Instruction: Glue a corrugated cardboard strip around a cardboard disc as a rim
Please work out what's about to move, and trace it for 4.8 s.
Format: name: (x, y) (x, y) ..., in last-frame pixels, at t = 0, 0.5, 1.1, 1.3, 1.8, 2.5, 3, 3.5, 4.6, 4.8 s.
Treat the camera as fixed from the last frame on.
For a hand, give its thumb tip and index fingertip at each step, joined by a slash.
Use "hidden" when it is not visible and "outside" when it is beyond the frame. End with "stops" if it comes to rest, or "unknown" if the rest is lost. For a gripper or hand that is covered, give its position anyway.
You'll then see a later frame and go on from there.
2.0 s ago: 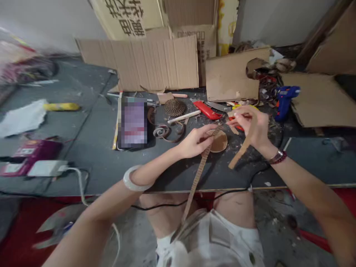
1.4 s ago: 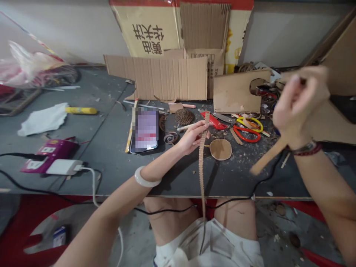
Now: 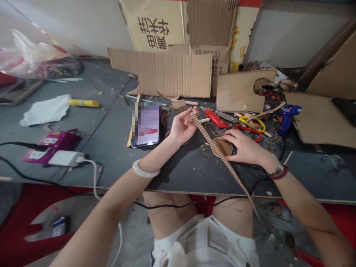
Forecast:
long corrugated cardboard strip: (224, 158) (225, 161) (223, 161) (223, 160) (228, 158) (233, 133) (257, 154) (255, 163) (254, 167) (252, 166)
round cardboard disc: (221, 148) (218, 147) (232, 126) (221, 143) (221, 155) (221, 155) (221, 155) (221, 155) (223, 150) (222, 146)
left hand: (190, 110)/(193, 107) (191, 111)/(194, 107) (193, 111)/(196, 109) (193, 112)/(196, 109) (193, 111)/(196, 109) (203, 114)/(199, 115) (212, 139)/(214, 137) (214, 151)/(212, 148) (222, 164)/(214, 144) (220, 157)/(214, 139)
right hand: (223, 158)/(219, 141) (223, 143)/(229, 147) (232, 130)/(237, 137) (226, 143)/(226, 140) (224, 154)/(222, 150) (235, 135)/(236, 140) (239, 142)/(235, 138) (238, 148)/(239, 148) (238, 148)/(239, 147) (237, 146)/(239, 145)

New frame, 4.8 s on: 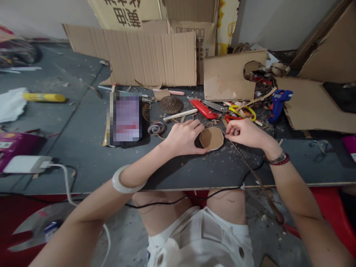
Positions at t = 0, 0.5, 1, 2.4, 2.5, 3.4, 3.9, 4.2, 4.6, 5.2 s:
long corrugated cardboard strip: (243, 157) (240, 157) (234, 156) (234, 160) (234, 160) (234, 160) (233, 159) (232, 157) (218, 158) (211, 155)
left hand: (210, 151)/(203, 131) (208, 148)/(211, 131) (210, 147)/(210, 132) (209, 148)/(209, 131) (209, 148)/(210, 132) (209, 146)/(209, 134) stops
right hand: (227, 137)/(229, 136) (226, 137)/(228, 135) (226, 138)/(228, 136) (223, 140)/(228, 137) (223, 140)/(228, 137) (223, 140)/(228, 139) (231, 146)/(223, 142) (234, 146)/(223, 143) (228, 144)/(228, 144) (228, 144)/(229, 142)

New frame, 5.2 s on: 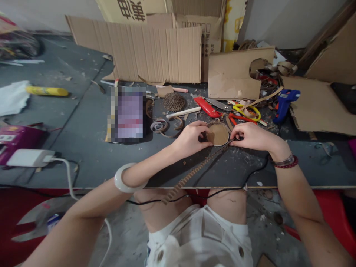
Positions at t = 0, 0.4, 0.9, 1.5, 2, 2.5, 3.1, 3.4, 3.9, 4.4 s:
left hand: (212, 145)/(212, 135) (211, 143)/(212, 135) (210, 142)/(212, 135) (215, 146)/(211, 134) (215, 144)/(212, 137) (215, 144)/(211, 137) (218, 148)/(216, 138) (219, 154)/(216, 139) (213, 148)/(215, 140) (213, 148)/(215, 141)
right hand: (232, 144)/(232, 142) (233, 139)/(232, 138) (233, 138)/(230, 131) (233, 141)/(233, 139) (231, 144)/(232, 143) (230, 144)/(232, 145) (227, 145)/(225, 147) (221, 147)/(222, 147) stops

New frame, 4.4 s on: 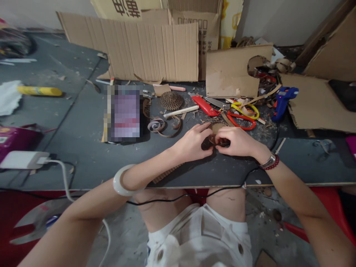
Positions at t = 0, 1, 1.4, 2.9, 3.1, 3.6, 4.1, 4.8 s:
long corrugated cardboard strip: (211, 147) (212, 124) (207, 119) (192, 108) (188, 108) (192, 112) (192, 112) (215, 88)
red and yellow handled scissors: (235, 109) (235, 109) (230, 109) (229, 112) (227, 115) (224, 119) (226, 119) (230, 109)
left hand: (211, 147)/(213, 140) (209, 128)/(210, 130) (209, 120)/(206, 122) (193, 105)/(194, 111) (191, 104)/(191, 107) (197, 107)/(195, 109) (197, 107)/(195, 109) (191, 112)/(190, 109)
right hand: (219, 146)/(219, 146) (236, 117)/(231, 114) (239, 119)/(234, 110) (227, 122)/(235, 116) (226, 126)/(234, 122) (225, 129)/(233, 126) (224, 130)/(237, 129) (232, 118)/(235, 110)

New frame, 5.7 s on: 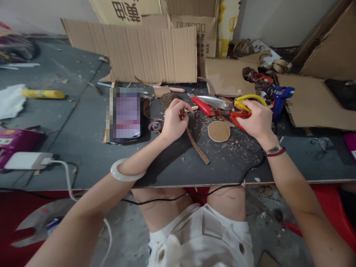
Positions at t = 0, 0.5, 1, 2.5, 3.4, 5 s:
long corrugated cardboard strip: (211, 89) (211, 89) (211, 89) (229, 88) (211, 88) (217, 131)
short corrugated cardboard offcut: (194, 144) (196, 145) (195, 144) (187, 105) (177, 108) (177, 108)
round cardboard disc: (219, 131) (219, 131) (219, 131) (219, 131) (219, 135) (210, 145)
red and yellow handled scissors: (234, 108) (247, 114) (240, 111) stops
left hand: (184, 116)/(192, 114) (185, 117)/(193, 115) (184, 116)/(193, 114) (173, 105)/(166, 82) (216, 145)/(214, 129) unknown
right hand: (237, 113)/(238, 103) (250, 120)/(255, 114) (242, 117)/(246, 108) (252, 98)/(248, 95) (239, 105)/(244, 107) (224, 133)/(226, 136)

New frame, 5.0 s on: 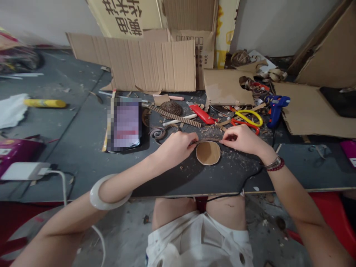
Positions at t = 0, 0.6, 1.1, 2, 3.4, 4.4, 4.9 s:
long corrugated cardboard strip: (214, 141) (215, 143) (216, 140) (214, 133) (207, 131) (209, 136) (210, 153)
round cardboard disc: (208, 153) (208, 154) (211, 150) (210, 144) (208, 143) (210, 146) (211, 145)
right hand: (222, 141)/(224, 144) (220, 148)/(223, 148) (222, 145)/(225, 146) (225, 145)/(220, 143) (215, 154)/(215, 155) (211, 158)/(215, 160) (215, 151)/(205, 152)

